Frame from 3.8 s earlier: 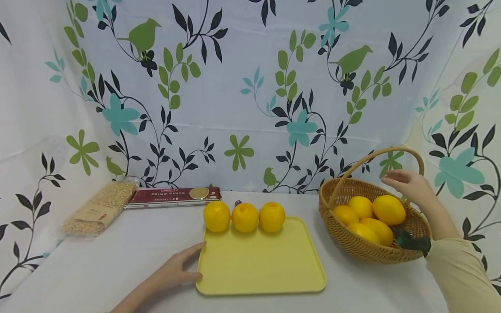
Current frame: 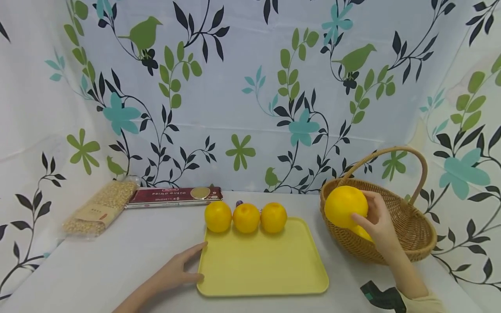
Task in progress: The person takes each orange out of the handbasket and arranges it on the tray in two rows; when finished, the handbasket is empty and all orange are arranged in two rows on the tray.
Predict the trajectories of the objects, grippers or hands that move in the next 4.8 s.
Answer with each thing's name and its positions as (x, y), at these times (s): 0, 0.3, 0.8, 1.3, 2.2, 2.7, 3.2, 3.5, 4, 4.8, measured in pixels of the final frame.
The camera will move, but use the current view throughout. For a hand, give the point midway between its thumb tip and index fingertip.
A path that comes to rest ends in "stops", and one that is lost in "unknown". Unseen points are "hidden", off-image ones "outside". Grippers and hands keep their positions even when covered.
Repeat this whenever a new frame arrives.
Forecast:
orange: (346, 207) (319, 209) (300, 217) stops
right hand: (349, 203) (319, 206) (296, 214) (298, 217) (302, 217) (301, 215) (304, 220) (317, 215) (348, 204) (352, 228)

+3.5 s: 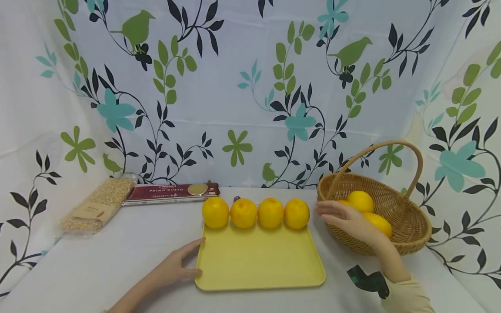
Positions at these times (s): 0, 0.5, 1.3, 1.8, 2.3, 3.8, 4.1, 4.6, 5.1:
orange: (360, 227) (360, 227) (360, 227) (359, 224) (356, 223) (333, 206) (310, 213) (273, 215) (222, 254)
right hand: (314, 210) (345, 198) (348, 222) (349, 218) (346, 220) (335, 199) (311, 205) (271, 207) (220, 244)

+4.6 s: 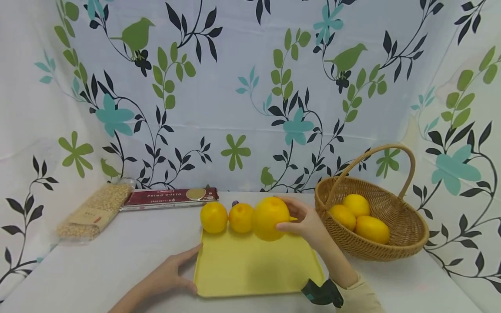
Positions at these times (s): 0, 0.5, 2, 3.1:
orange: (271, 218) (220, 258) (210, 271) (210, 271)
right hand: (270, 211) (218, 248) (211, 261) (333, 200)

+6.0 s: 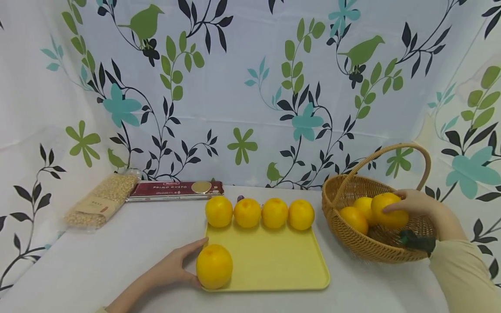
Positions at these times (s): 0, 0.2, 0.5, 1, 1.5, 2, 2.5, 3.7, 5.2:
orange: hidden (392, 204) (361, 202) (295, 218) (265, 235) (255, 253) (251, 262) (251, 267) (251, 267)

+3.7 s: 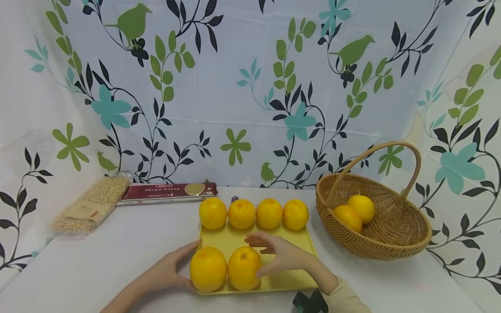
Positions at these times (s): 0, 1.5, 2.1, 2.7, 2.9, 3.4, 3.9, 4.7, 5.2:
orange: (348, 218) (348, 218) (348, 218) (347, 220) (347, 220) (348, 217) (350, 191) (337, 228) (302, 260)
right hand: (247, 252) (354, 175) (340, 191) (339, 211) (337, 215) (340, 213) (346, 185) (333, 218) (298, 250)

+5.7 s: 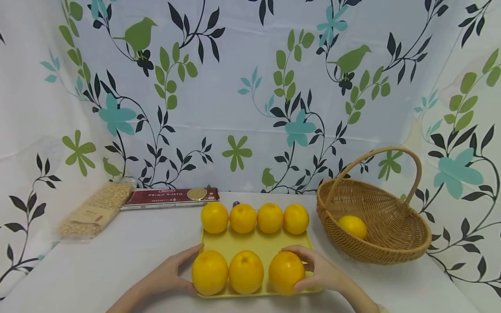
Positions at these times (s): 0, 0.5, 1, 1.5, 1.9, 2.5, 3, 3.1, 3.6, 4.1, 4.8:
right hand: (283, 264) (280, 264) (279, 263) (278, 260) (279, 261) (288, 250) (316, 218) (322, 212) (345, 183) (345, 189) (348, 219)

